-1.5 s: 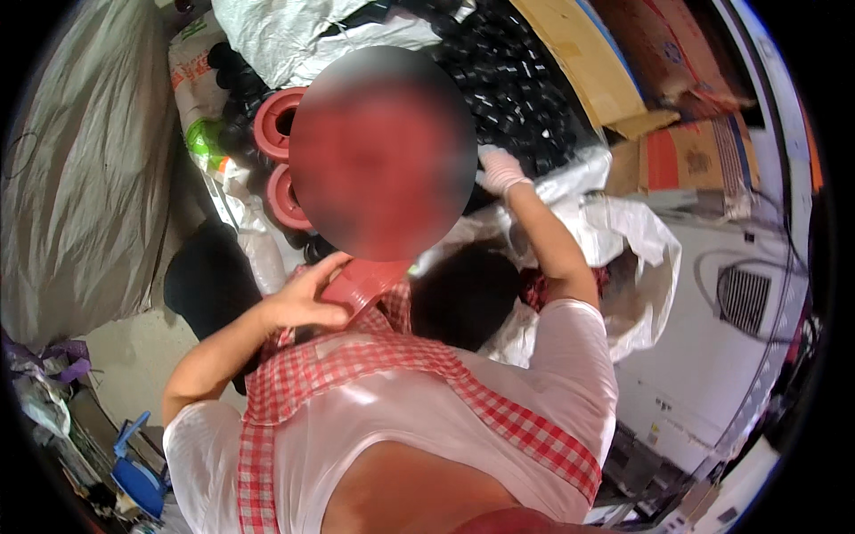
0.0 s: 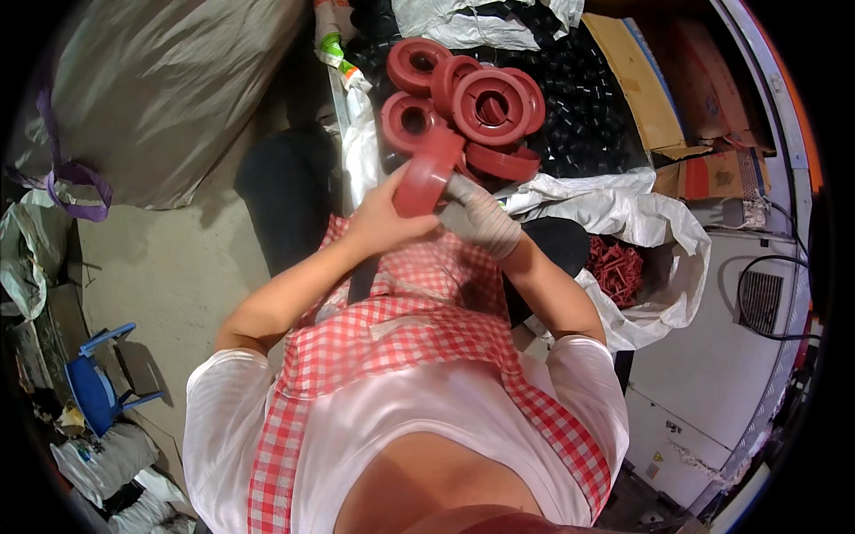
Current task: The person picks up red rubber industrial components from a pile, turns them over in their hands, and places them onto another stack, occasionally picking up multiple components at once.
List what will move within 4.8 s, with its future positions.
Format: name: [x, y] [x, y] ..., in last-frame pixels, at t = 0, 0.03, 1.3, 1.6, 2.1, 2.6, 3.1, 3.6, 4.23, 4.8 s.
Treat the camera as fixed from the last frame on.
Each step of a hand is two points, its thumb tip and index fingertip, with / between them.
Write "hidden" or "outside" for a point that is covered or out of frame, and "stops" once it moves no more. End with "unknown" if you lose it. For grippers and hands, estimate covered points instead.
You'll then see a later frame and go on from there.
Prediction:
red rubber ring: [427, 174] [423, 172] [415, 174] [423, 164] [419, 182] [402, 164] [412, 199] stops
red rubber ring: [490, 105] [490, 105] [490, 105] [490, 105] [490, 105] [506, 160] [303, 41] [324, 41] [397, 131] [394, 151]
black plastic cap: hidden hidden [431, 167] [440, 171] [428, 180] [413, 172] [396, 163] [376, 153] hidden hidden
black plastic cap: hidden hidden hidden hidden hidden hidden hidden [390, 57] [394, 137] hidden
left hand: [436, 216]/[426, 172] [436, 216]/[426, 173] [421, 183]/[409, 153] [435, 194]/[422, 152] [414, 179]/[393, 157] [419, 165]/[418, 149] [321, 49]/[267, 54] [341, 56]/[301, 45] [410, 123]/[400, 96] [410, 136]/[400, 103]
right hand: [431, 219]/[426, 167] [432, 223]/[425, 169] [428, 183]/[440, 146] [433, 197]/[433, 158] [453, 181]/[466, 147] [504, 165]/[513, 137] [385, 80]/[378, 73] [410, 80]/[410, 74] [424, 158]/[422, 149] [424, 170]/[411, 158]

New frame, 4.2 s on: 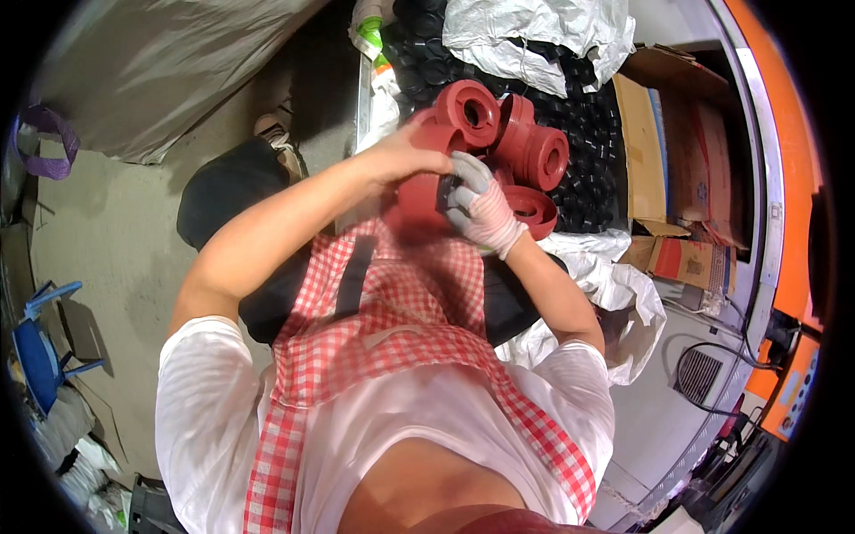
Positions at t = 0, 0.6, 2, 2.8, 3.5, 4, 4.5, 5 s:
red rubber ring: [433, 167] [420, 187] [434, 155] [435, 155] [428, 154] [430, 205] [426, 220] [426, 220]
red rubber ring: [469, 112] [469, 112] [469, 112] [469, 112] [469, 112] [469, 108] [373, 21] [412, 75]
black plastic cap: [446, 191] hidden [452, 175] [449, 170] [447, 165] [441, 204] stops
left hand: [453, 167]/[438, 121] [446, 178]/[434, 127] [447, 193]/[425, 121] [447, 196]/[426, 118] [445, 190]/[421, 115] [415, 188]/[401, 154] [375, 39]/[361, 28] [433, 106]/[410, 72]
right hand: [451, 202]/[452, 194] [443, 210]/[435, 197] [443, 180]/[440, 165] [445, 180]/[438, 166] [433, 195]/[446, 167] [446, 133]/[470, 102] [410, 85]/[417, 84] [437, 91]/[438, 74]

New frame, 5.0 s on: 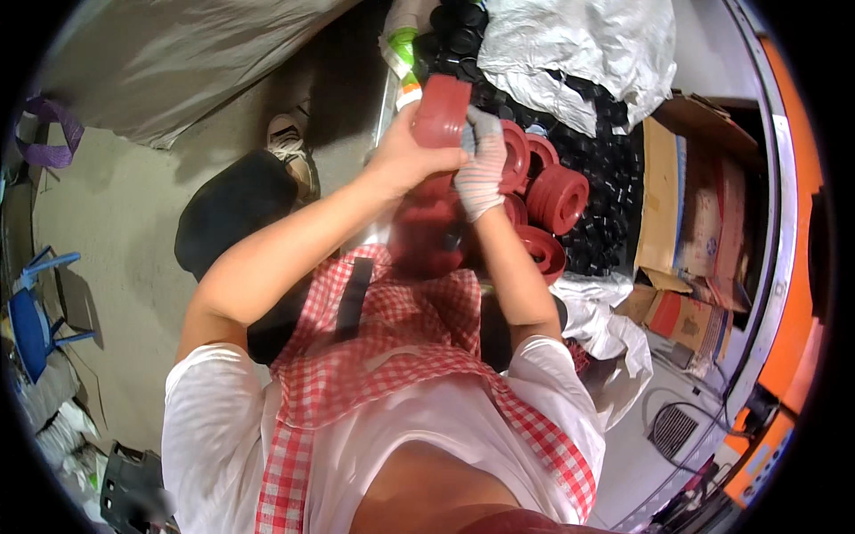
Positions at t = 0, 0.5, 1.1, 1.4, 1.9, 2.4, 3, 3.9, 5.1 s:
red rubber ring: [442, 113] [453, 206] [467, 192] [479, 192] [454, 227] [462, 206] [449, 219] [477, 183] [452, 215]
black plastic cap: hidden [467, 249] [483, 236] [481, 240] [478, 246] [476, 251] hidden hidden hidden
left hand: [460, 152]/[440, 105] [474, 223]/[486, 170] [465, 225]/[473, 170] [470, 232]/[469, 159] [481, 228]/[489, 199] [476, 223]/[485, 174] [466, 227]/[469, 174] [470, 238]/[471, 158] [471, 217]/[451, 163]
right hand: [466, 125]/[469, 106] [461, 237]/[464, 195] [467, 223]/[464, 198] [485, 219]/[474, 199] [465, 256]/[460, 247] [464, 242]/[463, 222] [456, 262]/[452, 238] [480, 230]/[481, 203] [462, 253]/[465, 230]

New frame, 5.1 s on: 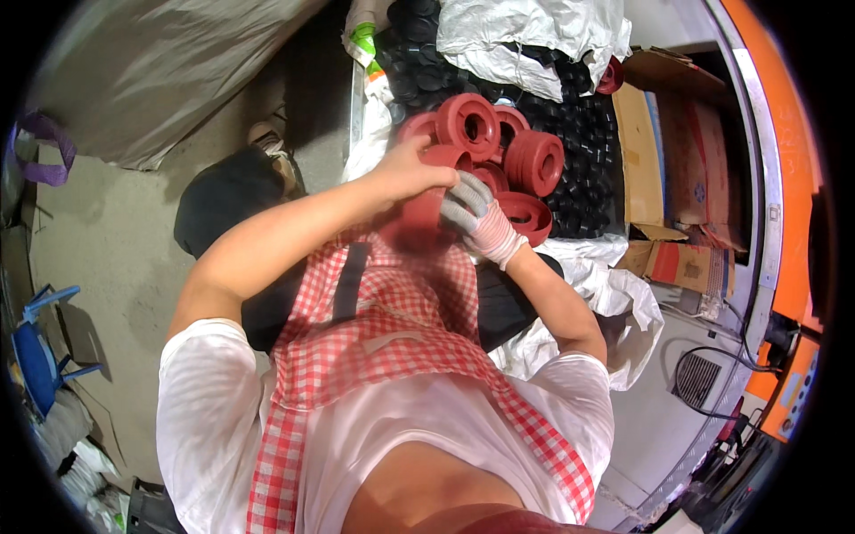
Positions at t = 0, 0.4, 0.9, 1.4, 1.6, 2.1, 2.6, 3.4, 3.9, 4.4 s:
red rubber ring: [434, 191] [478, 176] [472, 169] [462, 163] [459, 163] [441, 214] stops
red rubber ring: [469, 127] [469, 127] [469, 127] [469, 127] [469, 127] [471, 123] [382, 56] [432, 167] [477, 144] [470, 142]
black plastic cap: hidden hidden hidden hidden hidden [442, 219] [440, 169] hidden hidden hidden
left hand: [449, 180]/[424, 137] [454, 218]/[471, 147] [454, 210]/[454, 136] [455, 203]/[444, 135] [454, 201]/[441, 135] [432, 207]/[423, 176] [384, 71]/[371, 58] [460, 142]/[464, 123] [481, 192]/[472, 139] [472, 179]/[446, 119]
right hand: [447, 218]/[445, 191] [500, 177]/[473, 159] [482, 169]/[454, 160] [465, 197]/[455, 176] [471, 196]/[454, 187] [452, 146]/[480, 113] [433, 74]/[437, 55] [464, 184]/[451, 162] [487, 177]/[484, 142] [493, 189]/[494, 185]

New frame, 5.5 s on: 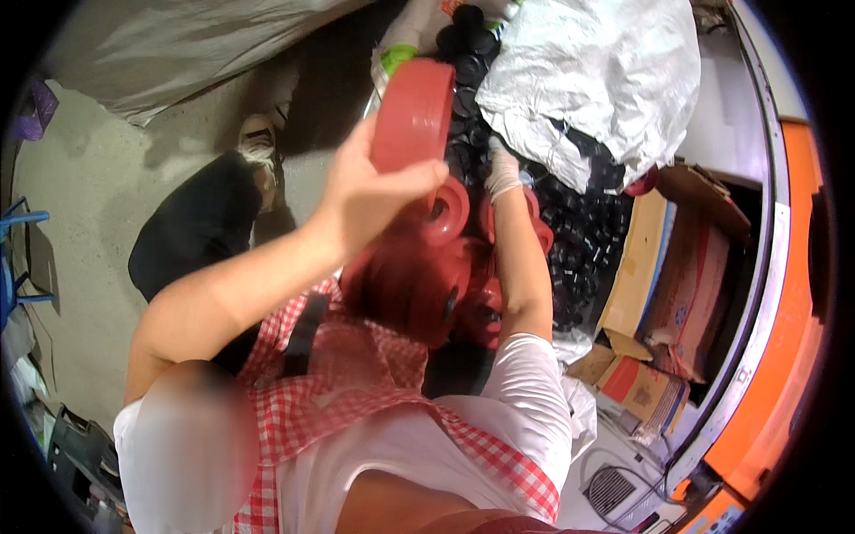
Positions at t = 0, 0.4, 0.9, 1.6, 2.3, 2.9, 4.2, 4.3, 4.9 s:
red rubber ring: [357, 282] [357, 282] [357, 282] [357, 282] [357, 282] [357, 282] [370, 280] [371, 280] [372, 267]
red rubber ring: [413, 123] [423, 121] [487, 203] [488, 244] [473, 228] [470, 227] [551, 333] [554, 334] [468, 286]
black plastic cap: hidden [483, 130] [509, 231] [506, 260] [494, 237] [491, 236] [552, 323] hidden hidden
left hand: [450, 165]/[428, 120] [451, 182]/[437, 124] [476, 272]/[490, 190] [483, 281]/[504, 191] [478, 239]/[490, 180] [475, 237]/[486, 175] [431, 270]/[423, 193] [417, 251]/[385, 187] [393, 272]/[393, 252]
right hand: [481, 138]/[491, 136] [459, 148]/[464, 128] [497, 242]/[506, 212] [536, 317]/[555, 277] [539, 323]/[549, 318] [520, 316]/[511, 315] [519, 334]/[560, 320] [541, 342]/[572, 322] [485, 287]/[482, 271]

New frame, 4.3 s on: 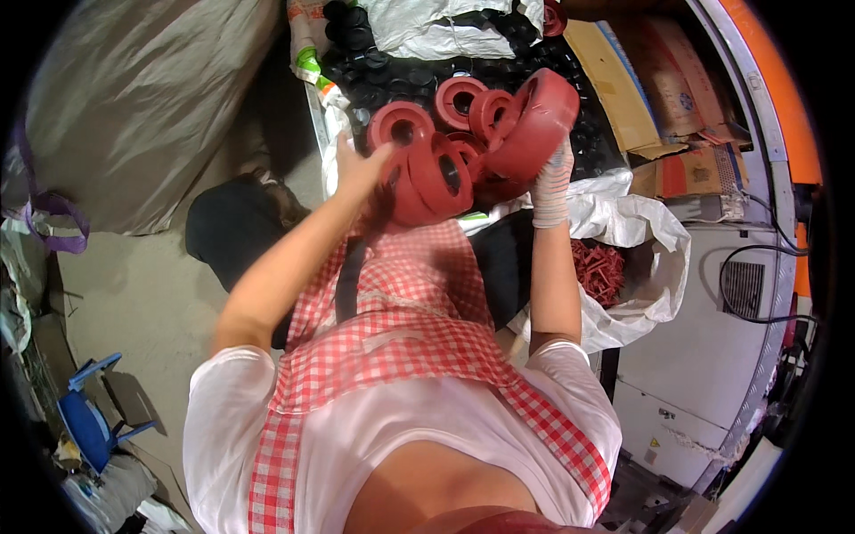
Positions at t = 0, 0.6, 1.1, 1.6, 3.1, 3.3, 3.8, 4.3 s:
red rubber ring: [379, 196] [383, 197] outside hidden hidden hidden hidden hidden
red rubber ring: [398, 191] [405, 190] [436, 49] hidden hidden hidden hidden hidden
red rubber ring: [418, 184] [424, 182] [491, 103] hidden hidden hidden hidden hidden
red rubber ring: [442, 175] [442, 173] [530, 148] hidden hidden hidden hidden hidden
red rubber ring: [533, 127] [463, 164] [563, 195] hidden hidden hidden hidden hidden
small red threaded ring: [494, 115] [494, 115] hidden hidden [379, 52] [384, 56] [381, 59] [370, 59]
left hand: [392, 148]/[348, 132] [395, 185]/[393, 180] [362, 136]/[301, 18] unknown
right hand: [525, 136]/[541, 110] [477, 155]/[467, 147] [482, 205]/[522, 160] unknown

